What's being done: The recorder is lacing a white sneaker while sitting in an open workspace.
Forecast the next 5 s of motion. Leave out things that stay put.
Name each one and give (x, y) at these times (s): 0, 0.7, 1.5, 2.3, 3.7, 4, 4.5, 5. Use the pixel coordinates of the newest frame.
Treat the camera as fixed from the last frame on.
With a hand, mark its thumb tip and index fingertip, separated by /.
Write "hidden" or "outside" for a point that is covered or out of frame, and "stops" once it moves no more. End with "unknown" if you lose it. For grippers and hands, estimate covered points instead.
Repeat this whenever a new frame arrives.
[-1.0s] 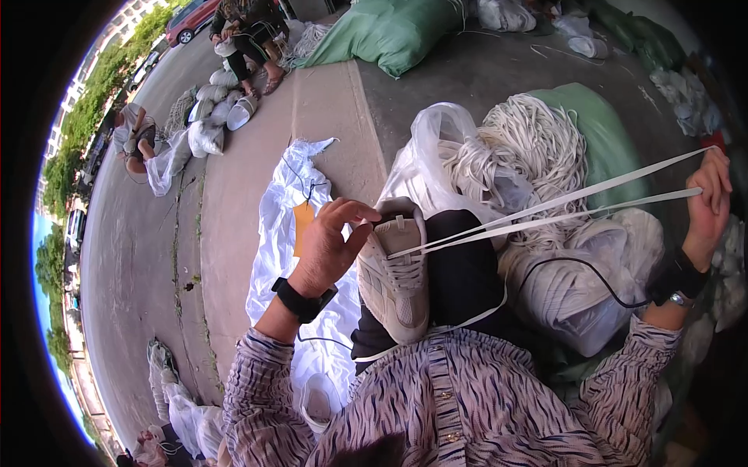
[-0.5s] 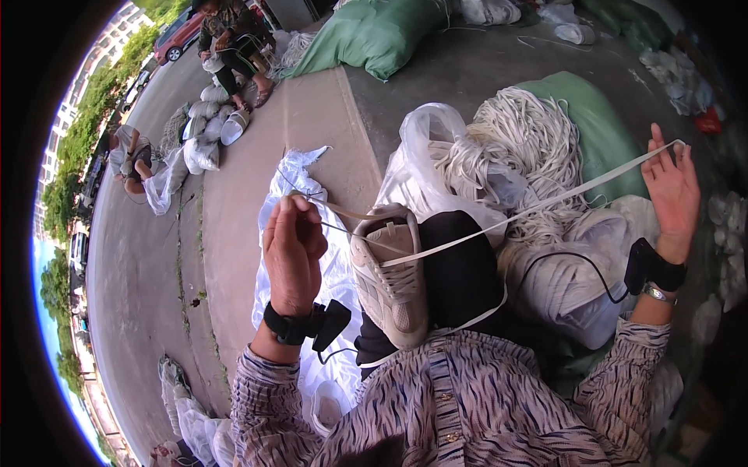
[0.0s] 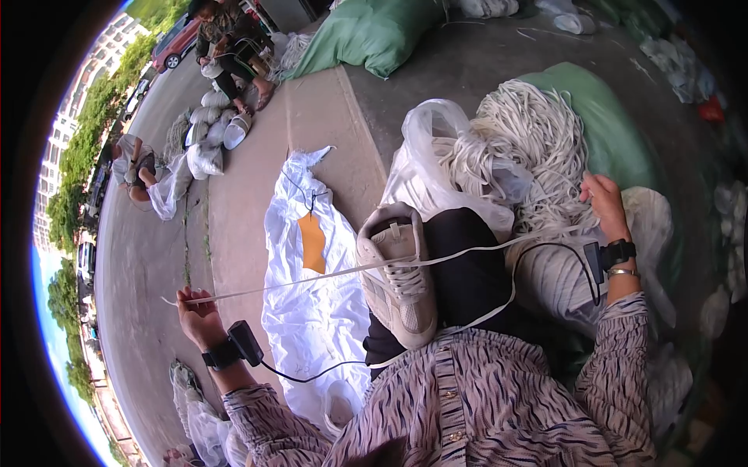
white sneaker: (397, 277) (398, 277) (399, 278) (400, 282) (410, 295) (398, 278) stops
flat white shoelace: (403, 265) (403, 268) (403, 270) (406, 273) (413, 281) (389, 261) (405, 264) (402, 267)
left hand: (176, 296)/(178, 287) (370, 280)/(369, 283) (376, 276)/(373, 281) (382, 258)/(388, 245) (434, 271)/(441, 262) (305, 230)/(322, 231) (280, 255)/(293, 248) (317, 266)/(326, 269)
right hand: (584, 178)/(582, 187) (429, 242)/(431, 242) (429, 252)/(434, 248) (431, 245)/(426, 243) (418, 258)/(412, 263) (495, 136)/(487, 144) (444, 205)/(442, 201) (434, 245)/(440, 244)

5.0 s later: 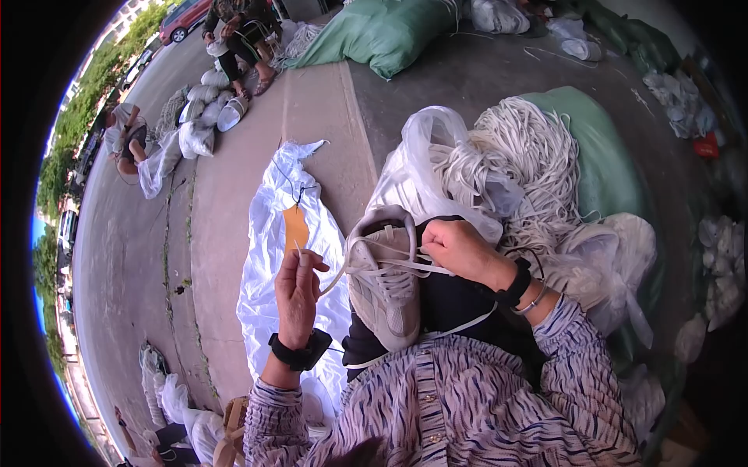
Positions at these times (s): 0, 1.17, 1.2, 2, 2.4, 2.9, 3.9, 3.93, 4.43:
white sneaker: (385, 279) (380, 280) (381, 280) (383, 282) (383, 282) (382, 285) (382, 282) (383, 282) (357, 286)
flat white shoelace: (390, 267) (379, 265) (379, 265) (385, 269) (384, 270) (386, 273) (398, 261) (400, 261) (364, 278)
left hand: (304, 257)/(313, 261) (191, 260)/(204, 248) (188, 259)/(202, 245) (343, 267)/(351, 270) (353, 270)/(362, 271) (364, 265)/(369, 274) (359, 255)/(370, 268) (359, 256)/(370, 269) (293, 250)/(310, 251)
right hand: (424, 248)/(429, 248) (416, 248)/(410, 247) (415, 247)/(409, 245) (423, 243)/(422, 227) (435, 265)/(440, 259) (387, 240)/(385, 237) (462, 200)/(464, 198) (465, 206)/(467, 204) (401, 252)/(388, 236)

